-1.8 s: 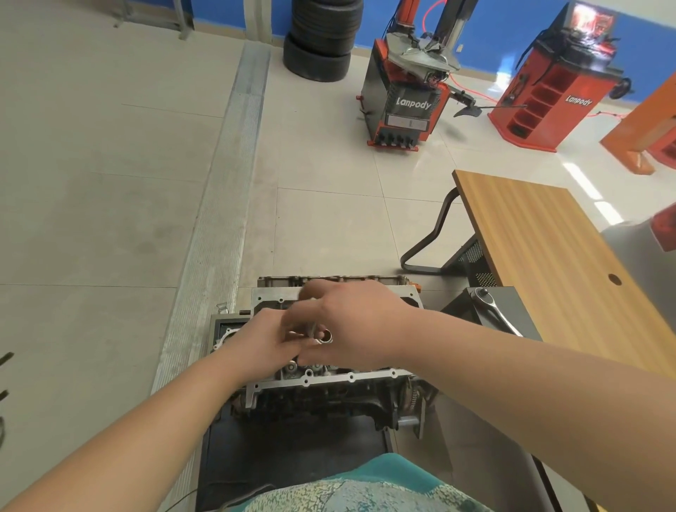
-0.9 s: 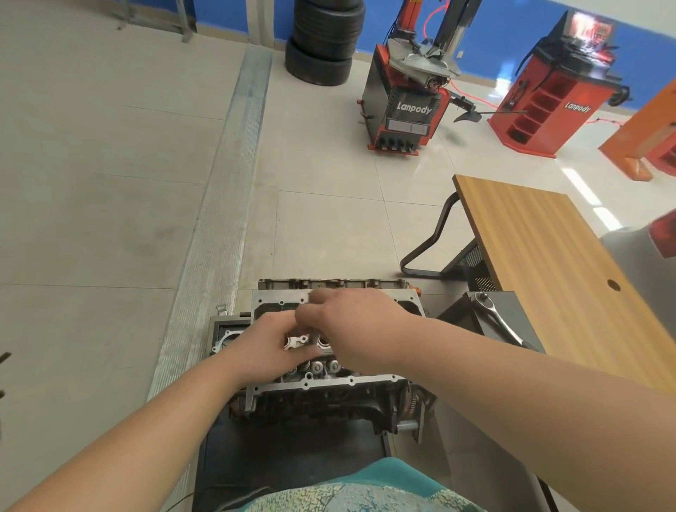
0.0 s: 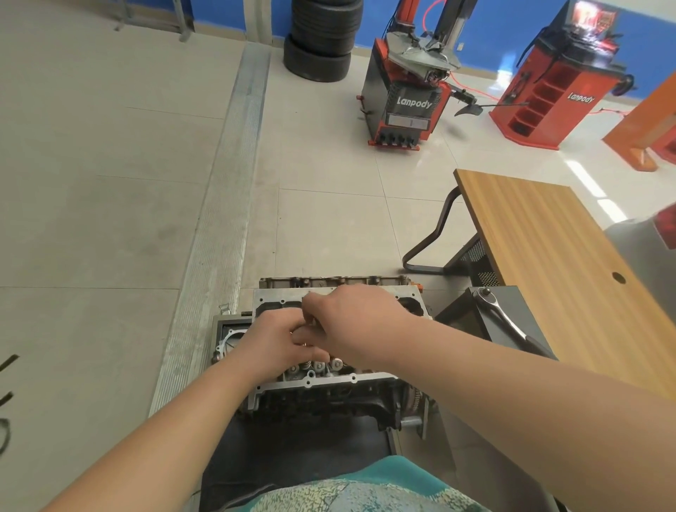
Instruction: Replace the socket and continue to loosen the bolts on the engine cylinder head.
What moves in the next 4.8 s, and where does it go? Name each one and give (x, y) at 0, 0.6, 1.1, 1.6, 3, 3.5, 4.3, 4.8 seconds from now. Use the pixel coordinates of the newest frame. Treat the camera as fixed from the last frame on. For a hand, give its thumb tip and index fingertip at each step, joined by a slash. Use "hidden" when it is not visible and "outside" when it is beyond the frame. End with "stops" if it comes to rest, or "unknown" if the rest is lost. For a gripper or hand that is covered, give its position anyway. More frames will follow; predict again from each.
ratchet wrench with red and black handle: (512, 323) (512, 323) (512, 323) (512, 323) (478, 344) (444, 337) (422, 358) (432, 416)
long metal socket bit: (312, 325) (385, 326) (386, 338) (376, 322) (361, 327) (373, 326) hidden hidden
left hand: (325, 353)/(319, 339) (316, 354)/(309, 349) (306, 356)/(311, 355) (364, 338)/(392, 329) (371, 337)/(376, 329) (392, 326)/(403, 316) (396, 338)/(414, 342) (395, 340)/(410, 349)
right hand: (296, 329)/(313, 315) (378, 315)/(382, 318) (377, 330)/(381, 327) (371, 317)/(371, 303) (429, 289)/(423, 317) (403, 296)/(394, 331) (406, 309)/(397, 348) (401, 314)/(391, 353)

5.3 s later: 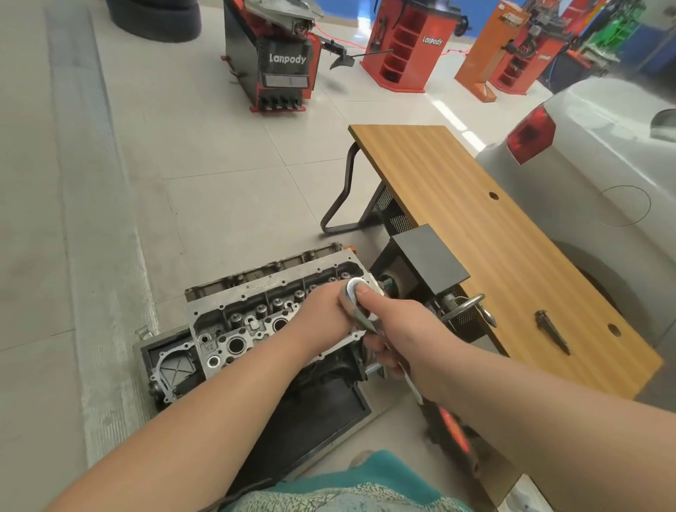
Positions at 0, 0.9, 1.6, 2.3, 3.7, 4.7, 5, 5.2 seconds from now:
ratchet wrench with red and black handle: (408, 378) (412, 360) (425, 347) (415, 337) (427, 272) (416, 292) (436, 246) (464, 260)
left hand: (356, 306)/(375, 307) (358, 302)/(373, 305) (361, 312)/(369, 315) (349, 284)/(363, 299) (343, 276)/(357, 282) (343, 301)/(358, 275) (334, 307)/(339, 289) (329, 306)/(333, 292)
right hand: (357, 285)/(357, 326) (349, 286)/(354, 318) (346, 292)/(352, 320) (348, 289)/(366, 317) (444, 223)/(443, 248) (339, 274)/(345, 287) (370, 212)/(368, 241) (406, 225)/(405, 236)

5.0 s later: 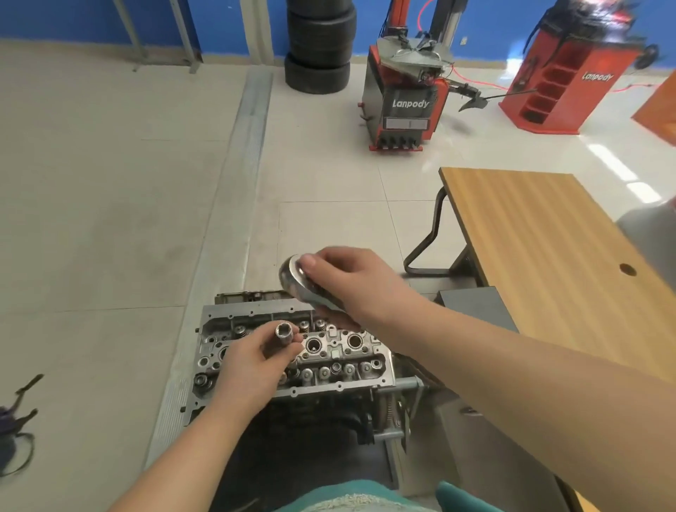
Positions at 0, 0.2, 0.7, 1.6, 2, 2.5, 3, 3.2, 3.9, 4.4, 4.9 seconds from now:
ratchet wrench with red and black handle: (340, 307) (428, 335) (456, 296) (465, 304) (490, 333) stops
long metal socket bit: (283, 337) (279, 337) (274, 342) (271, 344) (274, 331) (295, 339) (291, 332) (287, 346) (286, 344) stops
left hand: (300, 345)/(302, 328) (295, 343)/(295, 330) (295, 340)/(291, 333) (291, 342)/(285, 332) (278, 346)/(283, 351) (303, 356)/(289, 363) (296, 359)/(297, 357) (297, 355)/(304, 354) (293, 354)/(296, 348) (294, 361)/(293, 354) (297, 357)/(298, 342)
right hand: (300, 258)/(303, 285) (380, 279)/(384, 291) (473, 309)/(457, 286) (468, 312)/(469, 292) (261, 334)/(295, 326) (275, 345)/(278, 329) (273, 336)/(296, 324) (308, 348)/(280, 339) (302, 348)/(279, 343) (267, 355)/(272, 322) (295, 341)/(282, 336)

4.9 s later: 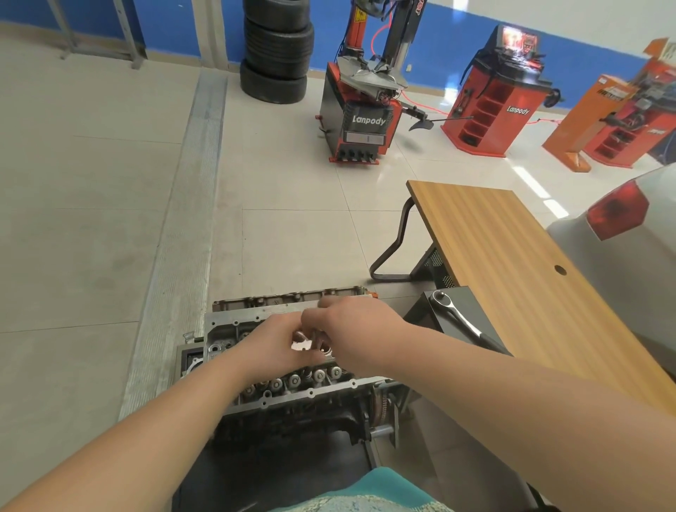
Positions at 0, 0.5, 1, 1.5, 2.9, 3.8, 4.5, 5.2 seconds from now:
long metal socket bit: (318, 339) (316, 334) (314, 335) (313, 341) (389, 332) (311, 339) stops
left hand: (325, 356)/(326, 341) (321, 356)/(319, 345) (328, 361)/(327, 345) (320, 364)/(313, 359) (305, 372)/(311, 365) (308, 370)/(297, 378) (311, 371)/(305, 371) (315, 371)/(306, 371)
right hand: (331, 339)/(316, 335) (306, 349)/(302, 324) (320, 337)/(318, 327) (309, 354)/(296, 326) (384, 332)/(378, 316) (309, 342)/(298, 319) (315, 342)/(300, 339) (330, 345)/(309, 337)

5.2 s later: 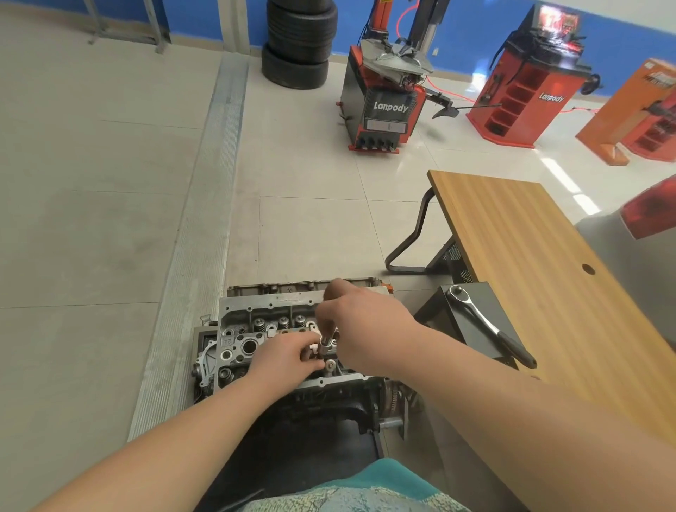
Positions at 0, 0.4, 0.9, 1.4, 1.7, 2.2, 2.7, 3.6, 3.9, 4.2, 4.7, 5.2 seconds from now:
ratchet wrench with red and black handle: (490, 325) (490, 325) (490, 325) (490, 325) (490, 325) (490, 325) (490, 325) (478, 333) (470, 310) (471, 341) (452, 401) (405, 423)
long metal socket bit: (325, 334) (327, 334) (327, 329) (340, 331) (388, 330) (379, 324) (371, 318) (388, 317) (384, 316) (385, 316) hidden hidden
left hand: (326, 360)/(317, 360) (326, 363)/(314, 352) (326, 359)/(312, 360) (322, 357)/(317, 355) (323, 359)/(331, 346) (352, 353)/(362, 332) (383, 323)/(388, 310) (382, 285)/(394, 316) (377, 281)/(395, 317) (384, 282)/(401, 308) (397, 288)/(407, 328) (392, 293)/(400, 333)
right hand: (342, 336)/(320, 326) (336, 335)/(315, 317) (318, 322)/(326, 307) (346, 306)/(337, 298) (399, 310)/(397, 303) (387, 332)/(379, 319) (415, 292)/(410, 269) (450, 306)/(454, 324) (462, 270)/(438, 282) (447, 276)/(426, 322) (409, 305)/(395, 337) (400, 309)/(377, 339)

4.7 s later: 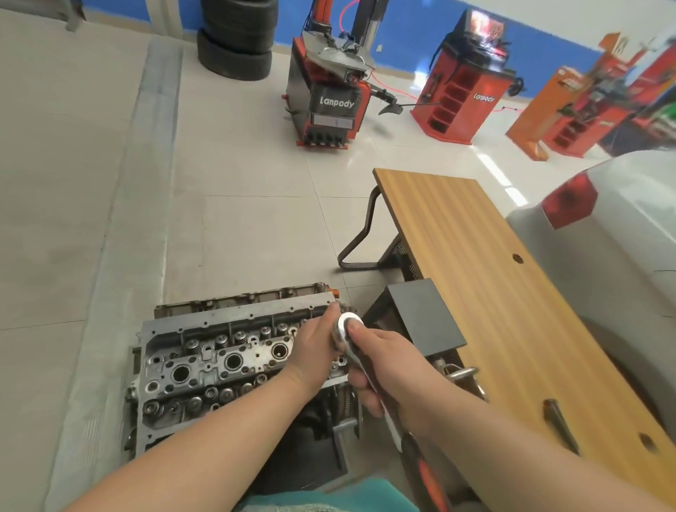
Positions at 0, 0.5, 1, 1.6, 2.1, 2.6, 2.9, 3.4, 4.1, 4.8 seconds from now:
ratchet wrench with red and black handle: (391, 417) (344, 448) (396, 387) (383, 381) (406, 404) (411, 376) (376, 291) (345, 318) (394, 332) (414, 296)
left hand: (337, 300)/(348, 341) (334, 304)/(343, 344) (335, 307)/(336, 343) (359, 318)/(361, 343) (351, 325)/(355, 345) (354, 315)/(355, 333) (336, 362)/(341, 314) (330, 341)/(337, 313) (332, 343)/(343, 327) (333, 339)/(336, 318)
right hand: (347, 320)/(335, 353) (338, 325)/(316, 358) (325, 323)/(335, 357) (358, 345)/(381, 378) (476, 425)/(459, 429) (490, 377)/(482, 384) (418, 230)/(411, 243) (325, 314)/(355, 335) (320, 323)/(347, 343) (425, 307)/(413, 302)

